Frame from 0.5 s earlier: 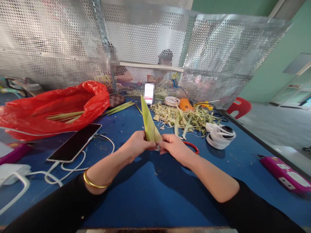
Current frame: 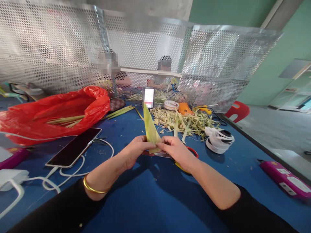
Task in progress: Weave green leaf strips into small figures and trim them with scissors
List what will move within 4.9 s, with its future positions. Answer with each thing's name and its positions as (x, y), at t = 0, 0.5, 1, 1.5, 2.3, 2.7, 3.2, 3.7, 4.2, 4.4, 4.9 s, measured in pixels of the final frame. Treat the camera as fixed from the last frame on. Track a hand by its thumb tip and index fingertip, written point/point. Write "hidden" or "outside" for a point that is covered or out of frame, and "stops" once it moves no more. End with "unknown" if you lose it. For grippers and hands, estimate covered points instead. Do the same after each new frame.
wide green leaf: (151, 129) (152, 131) (153, 134) (152, 136) (153, 143) (153, 143) (153, 144) (153, 147) (150, 149) (149, 149) (147, 152)
pale yellow-green leaf strip: hidden hidden hidden hidden hidden hidden hidden hidden (161, 162) (162, 162) (155, 164)
left hand: (159, 147)/(161, 143) (160, 144)/(159, 140) (161, 149)/(161, 143) (160, 149)/(161, 143) (159, 145)/(160, 140) (160, 146)/(160, 140) (159, 146)/(161, 143) (159, 141)/(161, 141) (159, 144)/(160, 140) (156, 137)/(159, 141) (156, 138)/(156, 140)
right hand: (154, 144)/(159, 148) (157, 144)/(159, 147) (156, 143)/(158, 148) (158, 139)/(161, 147) (158, 143)/(160, 146) (158, 144)/(159, 148) (158, 144)/(156, 148) (157, 142)/(156, 146) (160, 139)/(158, 146) (156, 142)/(156, 145) (160, 137)/(158, 145)

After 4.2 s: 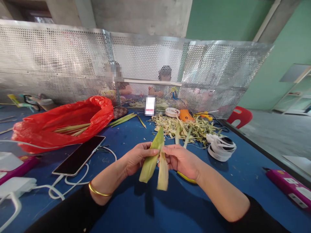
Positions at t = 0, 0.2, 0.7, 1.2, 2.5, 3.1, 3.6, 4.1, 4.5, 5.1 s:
wide green leaf: (152, 157) (152, 157) (149, 159) (144, 155) (146, 154) (155, 140) stops
pale yellow-green leaf strip: (163, 170) (164, 170) (157, 172) (171, 173) (183, 134) stops
left hand: (161, 152)/(161, 148) (158, 145)/(160, 148) (158, 145)/(157, 148) (152, 140)/(150, 144) (150, 136)/(147, 143) (164, 152)/(163, 148) (164, 155)/(163, 148) (163, 154)/(161, 149) (161, 156)/(159, 151) (165, 155)/(163, 151)
right hand: (161, 147)/(160, 154) (158, 150)/(158, 153) (162, 144)/(159, 153) (169, 145)/(173, 153) (148, 168)/(150, 168) (163, 146)/(163, 150) (162, 153)/(161, 150) (163, 154)/(162, 152) (162, 157)/(161, 155) (158, 153)/(161, 153)

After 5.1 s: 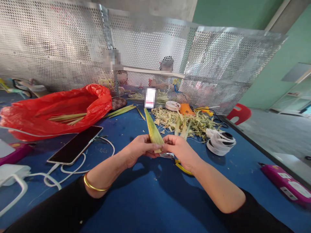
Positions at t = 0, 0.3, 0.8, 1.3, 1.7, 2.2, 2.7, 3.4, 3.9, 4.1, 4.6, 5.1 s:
wide green leaf: (154, 132) (155, 135) (154, 137) (155, 139) (151, 145) (153, 152) (141, 145) (117, 124) (114, 125) stops
narrow green leaf strip: hidden hidden hidden hidden (160, 154) (162, 159) (169, 157) (171, 139) (162, 130) (163, 136) (158, 130) (144, 126)
left hand: (164, 147)/(162, 144) (163, 145)/(164, 145) (161, 142)/(163, 143) (162, 148)/(165, 145) (157, 142)/(160, 145) (159, 141)/(162, 148) (149, 132)/(146, 139) (124, 113)/(123, 115) (166, 126)/(166, 131) (160, 124)/(161, 129) (164, 135)/(167, 137) (150, 133)/(152, 133)
right hand: (157, 146)/(160, 146) (160, 148)/(160, 146) (157, 144)/(158, 148) (161, 137)/(157, 146) (157, 143)/(157, 151) (156, 144)/(157, 150) (162, 144)/(167, 150) (170, 131)/(170, 140) (165, 142)/(164, 146) (161, 143)/(164, 147) (163, 147)/(160, 146) (160, 149)/(160, 151)

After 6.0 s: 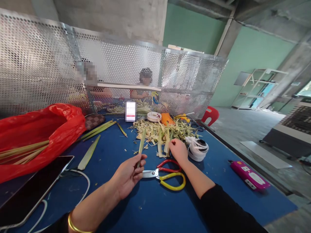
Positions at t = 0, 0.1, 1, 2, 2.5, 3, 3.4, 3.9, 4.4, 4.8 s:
narrow green leaf strip: (141, 148) (139, 148) (138, 150) (133, 149) (132, 147) (132, 146) (131, 148) (131, 147) (130, 145) (134, 150)
pale yellow-green leaf strip: (167, 142) (169, 139) (135, 150) (132, 149) (124, 146) (126, 145) hidden hidden hidden hidden
left hand: (142, 154)/(145, 158) (141, 154)/(145, 156) (143, 152)/(146, 152) (139, 151)/(141, 150) (141, 152)/(143, 150) (142, 150)/(146, 151) (140, 150)/(143, 153) (141, 151)/(144, 154) (137, 148)/(137, 150) (140, 151)/(139, 154)
right hand: (171, 143)/(169, 145) (173, 139)/(170, 141) (141, 167)/(143, 169) (148, 163)/(145, 165) (138, 168)/(141, 173) (142, 163)/(145, 170) (142, 162)/(146, 169) (139, 164)/(140, 169) (145, 156)/(148, 164) (169, 148)/(171, 151)

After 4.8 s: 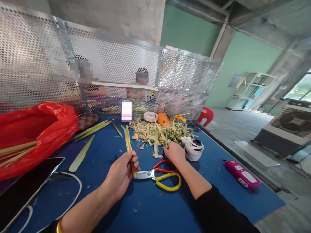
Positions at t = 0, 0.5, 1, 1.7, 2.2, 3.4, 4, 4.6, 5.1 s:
thin pale green leaf strip: (166, 140) (146, 145) (134, 150) (132, 145) hidden hidden hidden hidden hidden
left hand: (136, 152)/(135, 155) (137, 153)/(140, 155) (136, 152)/(141, 153) (132, 149)/(137, 149) (135, 154)/(138, 152) (132, 152)/(134, 152) (135, 153)/(136, 152) stops
right hand: (166, 148)/(167, 151) (147, 153)/(149, 159) (139, 167)/(139, 166) (140, 164)/(144, 166) (137, 171)/(140, 166) (139, 172)/(144, 168) (137, 173)/(144, 171) (137, 171)/(141, 175) (140, 163)/(144, 170)

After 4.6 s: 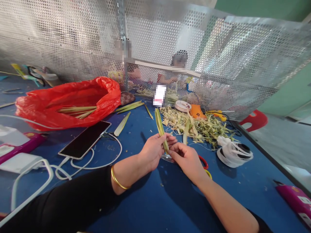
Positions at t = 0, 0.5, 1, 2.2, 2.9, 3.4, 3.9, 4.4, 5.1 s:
narrow green leaf strip: (161, 131) (163, 130) (190, 139) (170, 171) (166, 156) (164, 148) (164, 140) (164, 141) (170, 162)
pale green leaf strip: (186, 131) (186, 131) (186, 131) (186, 131) (186, 128) (182, 127) (165, 146) (166, 148) hidden
left hand: (167, 135)/(170, 136) (168, 134)/(170, 135) (184, 151)/(184, 157) (188, 151)/(190, 158) (171, 137)/(172, 139) (165, 128)/(166, 130) (163, 123)/(164, 124) (162, 123)/(164, 124) (183, 141)/(185, 147)
right hand: (169, 150)/(172, 156) (173, 145)/(175, 152) (195, 130)/(192, 132) (184, 139)/(184, 144) (185, 140)/(187, 144) (188, 135)/(188, 141) (171, 146)/(171, 156) (169, 150)/(169, 157) (188, 136)/(188, 144)

